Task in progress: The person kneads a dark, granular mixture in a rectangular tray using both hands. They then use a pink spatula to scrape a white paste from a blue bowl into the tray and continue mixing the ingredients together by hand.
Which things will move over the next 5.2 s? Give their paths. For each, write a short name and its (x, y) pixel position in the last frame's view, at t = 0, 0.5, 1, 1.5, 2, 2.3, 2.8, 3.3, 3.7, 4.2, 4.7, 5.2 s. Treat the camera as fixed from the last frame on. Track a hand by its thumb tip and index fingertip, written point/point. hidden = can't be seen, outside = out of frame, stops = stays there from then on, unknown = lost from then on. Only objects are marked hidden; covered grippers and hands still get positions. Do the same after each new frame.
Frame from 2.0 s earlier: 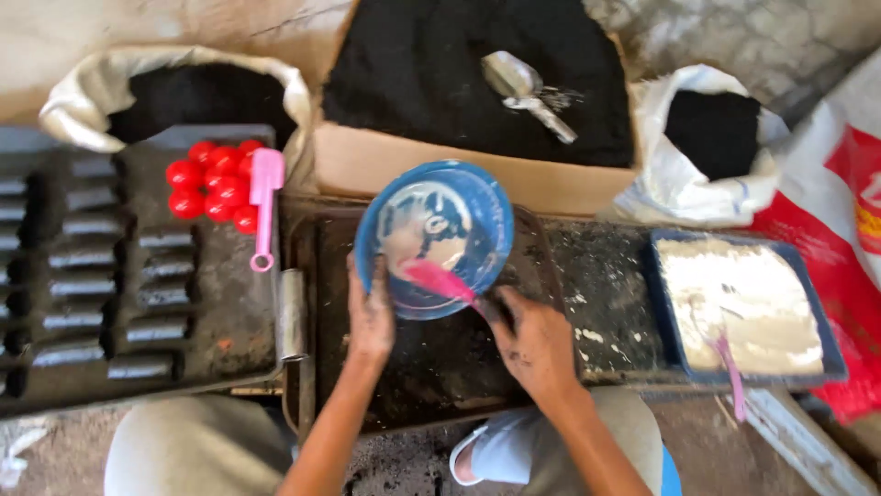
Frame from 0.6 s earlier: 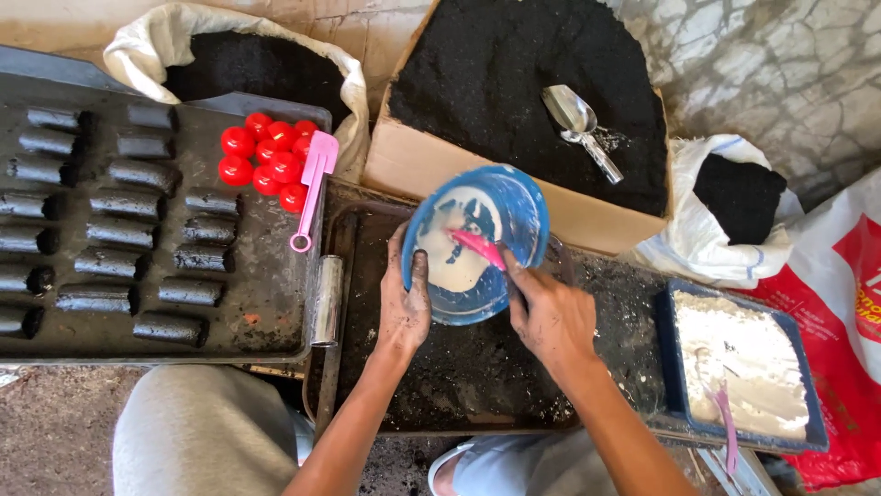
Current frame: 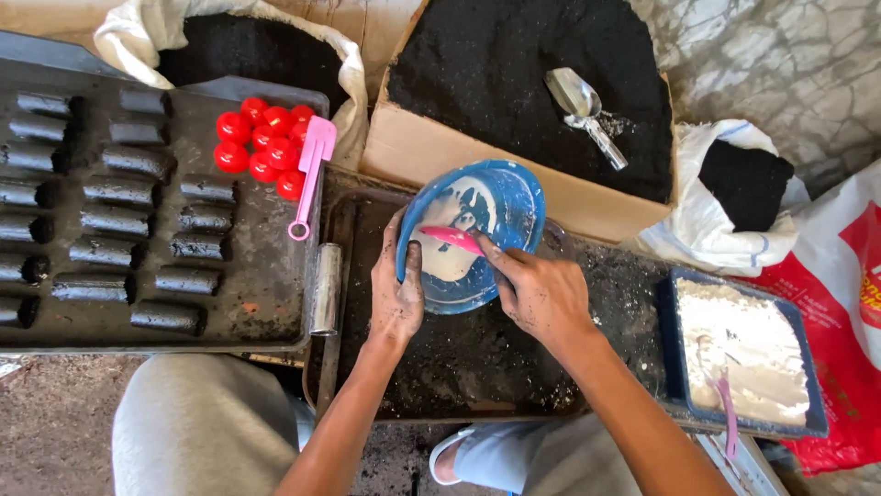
blue plastic bowl: (471, 236) (478, 244) (484, 250) (472, 232) (486, 245) (496, 244) (506, 225) (503, 220) (497, 221) (493, 216) (494, 231) (484, 218)
dark pink spatula: (468, 244) (466, 257) (470, 270) (516, 233) (512, 258) (514, 265) (533, 239) (491, 246) (509, 245) (490, 234) (500, 242) (489, 210)
left hand: (414, 240)/(409, 205) (418, 251)/(413, 214) (426, 254)/(421, 211) (405, 243)/(396, 199) (429, 278)/(425, 222) (441, 289)/(434, 224) (436, 243)/(427, 199) (435, 250)/(426, 202) (418, 238)/(412, 197) (422, 239)/(410, 196) (427, 243)/(422, 209) (420, 242)/(408, 203)
right hand: (506, 272)/(478, 241) (507, 275)/(470, 246) (515, 280)/(484, 265) (561, 254)/(531, 238) (538, 296)/(530, 275) (533, 292)/(526, 279) (572, 275)/(540, 236) (531, 270)/(502, 241) (557, 289)/(529, 256) (533, 273)/(504, 235) (541, 278)/(520, 255) (523, 257)/(506, 213)

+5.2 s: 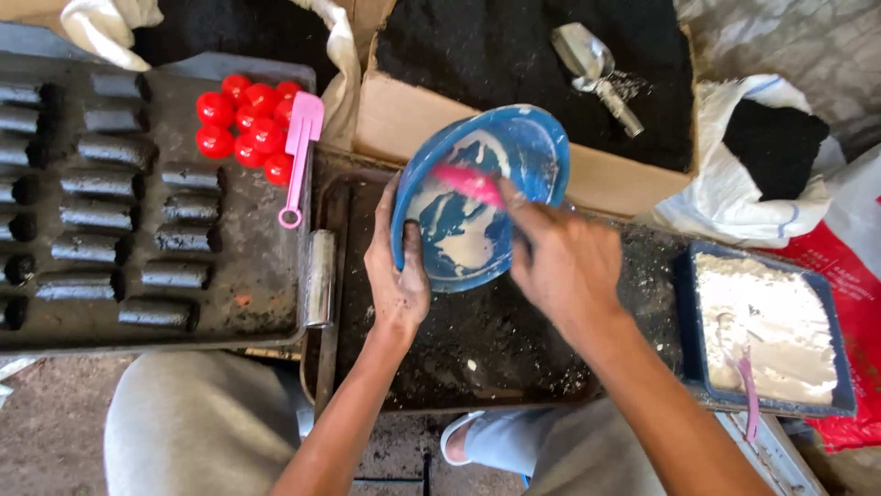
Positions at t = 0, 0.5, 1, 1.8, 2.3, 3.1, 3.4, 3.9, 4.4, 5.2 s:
blue plastic bowl: (479, 198) (486, 200) (492, 211) (513, 227) (526, 222) (546, 191) (554, 186) (566, 199) (554, 174) (583, 180)
dark pink spatula: (485, 189) (462, 227) (523, 217) (525, 247) (517, 247) (511, 231) (514, 225) (526, 243) (543, 235) (553, 215)
left hand: (409, 228)/(396, 185) (408, 228)/(399, 178) (419, 227)/(409, 180) (446, 274)/(436, 205) (445, 271)/(444, 197) (464, 239)/(457, 160) (470, 244)/(467, 160) (488, 246)/(487, 168) (462, 215)/(453, 132) (490, 235)/(477, 145)
right hand: (523, 239)/(503, 192) (505, 261)/(477, 229) (564, 251)/(536, 225) (549, 275)/(532, 251) (557, 270)/(537, 250) (574, 266)/(535, 234) (576, 259)/(534, 219) (579, 273)/(540, 234) (599, 271)/(556, 232) (581, 253)/(554, 206)

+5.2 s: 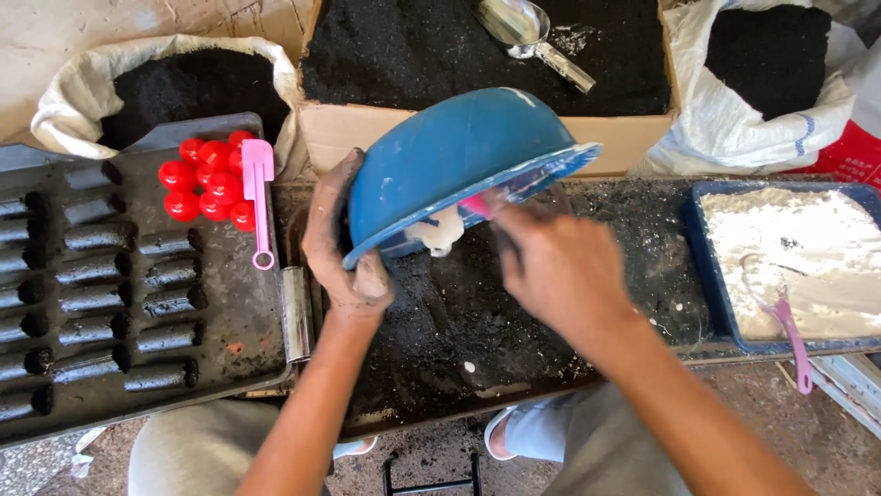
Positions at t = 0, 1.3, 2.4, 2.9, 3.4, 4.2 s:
blue plastic bowl: (465, 172) (460, 182) (459, 166) (454, 158) (447, 141) (460, 143)
dark pink spatula: (482, 207) (494, 205) (452, 229) (500, 188) (507, 212) (496, 210)
left hand: (363, 258)/(354, 163) (369, 258)/(362, 169) (369, 249)/(365, 155) (355, 241)/(353, 150) (362, 232)/(328, 142) (357, 219)/(341, 135)
right hand: (521, 239)/(481, 196) (550, 229)/(505, 197) (507, 241)/(445, 205) (542, 249)/(521, 187) (529, 261)/(523, 216) (517, 249)/(516, 206)

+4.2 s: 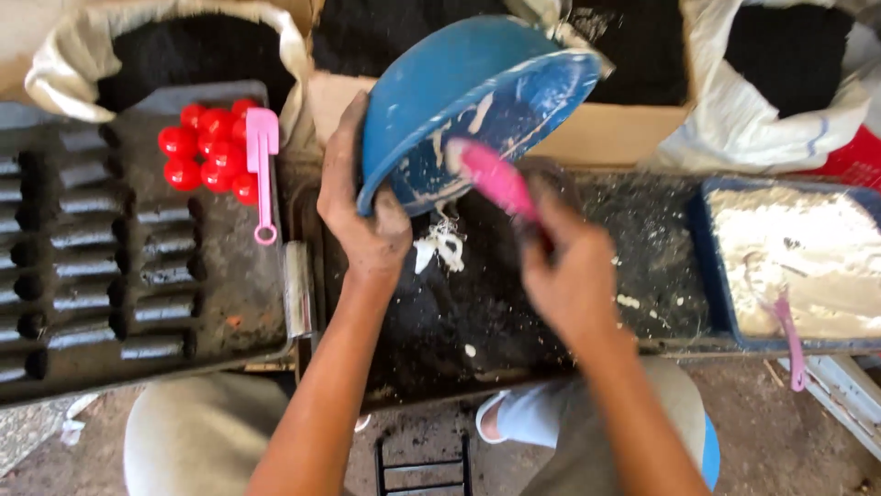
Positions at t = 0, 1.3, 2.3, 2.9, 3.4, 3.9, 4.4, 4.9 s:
blue plastic bowl: (476, 116) (528, 173) (671, 95) (691, 186) (670, 204) (652, 207) stops
dark pink spatula: (507, 189) (575, 183) (690, 151) (711, 227) (681, 240) (657, 252) stops
dark granular mixture: (447, 289) (447, 289) (447, 289) (447, 289) (447, 289) (447, 289) (447, 289) (433, 272)
left hand: (370, 186)/(356, 98) (365, 242)/(332, 187) (360, 244)/(340, 195) (359, 241)/(345, 200) (406, 263)/(393, 223) (413, 268)/(402, 231) (422, 280)/(393, 226) (425, 264)/(414, 228)
right hand: (526, 230)/(527, 186) (580, 200)/(596, 198) (692, 169)/(703, 169) (714, 241)/(729, 244) (663, 247)/(689, 269) (678, 261)/(680, 274) (517, 299)/(518, 253) (441, 253)/(454, 214)

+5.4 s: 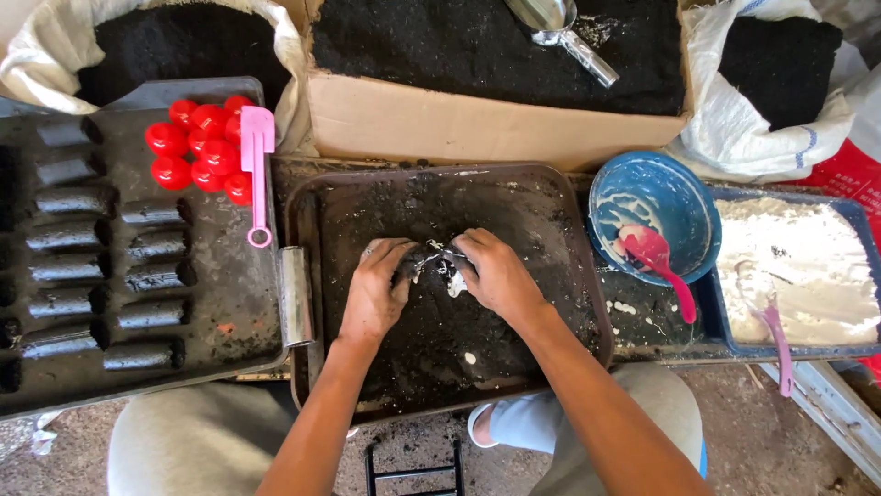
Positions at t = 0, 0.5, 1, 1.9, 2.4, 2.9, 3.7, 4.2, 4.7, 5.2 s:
dark granular mixture: (435, 282) (438, 289) (436, 292) (444, 298) (443, 302) (438, 293) (436, 282) (437, 274) (430, 268) (431, 272)
left hand: (415, 269)/(419, 249) (419, 282)/(417, 247) (439, 287)/(445, 262) (429, 271)/(420, 257) (420, 267)/(412, 256) (417, 268)/(410, 253) (437, 266)/(439, 254) (423, 242)/(420, 226) (426, 228)/(421, 227) (425, 230)/(422, 237)
right hand: (458, 265)/(454, 250) (475, 286)/(463, 258) (456, 284)/(449, 277) (493, 371)/(476, 355) (488, 374)/(482, 365) (470, 326)/(464, 298) (450, 275)/(454, 273) (473, 275)/(463, 254) (443, 250)/(441, 236) (445, 241)/(449, 249)

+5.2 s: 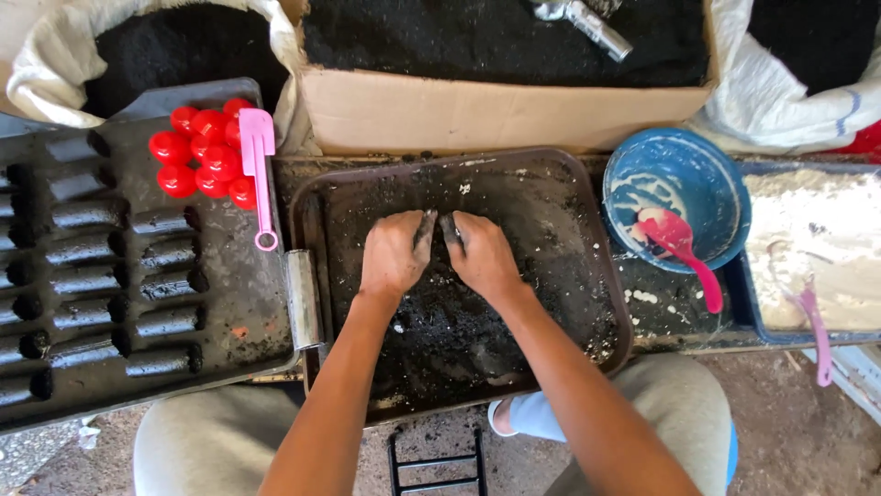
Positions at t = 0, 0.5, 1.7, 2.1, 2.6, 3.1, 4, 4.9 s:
dark granular mixture: (438, 269) (444, 282) (456, 278) (441, 267) (434, 265) (445, 271) (438, 260) (438, 248)
left hand: (430, 226)/(427, 232) (454, 314)/(439, 241) (450, 303)/(406, 220) (447, 245)/(437, 232) (441, 246)/(433, 249) (418, 231)/(404, 196) (426, 242)/(431, 222) (434, 232)/(431, 238)
right hand: (451, 236)/(456, 244) (462, 300)/(453, 244) (469, 332)/(486, 218) (434, 304)/(444, 237) (431, 285)/(438, 252) (465, 260)/(450, 224) (439, 239)/(437, 239) (441, 246)/(440, 241)

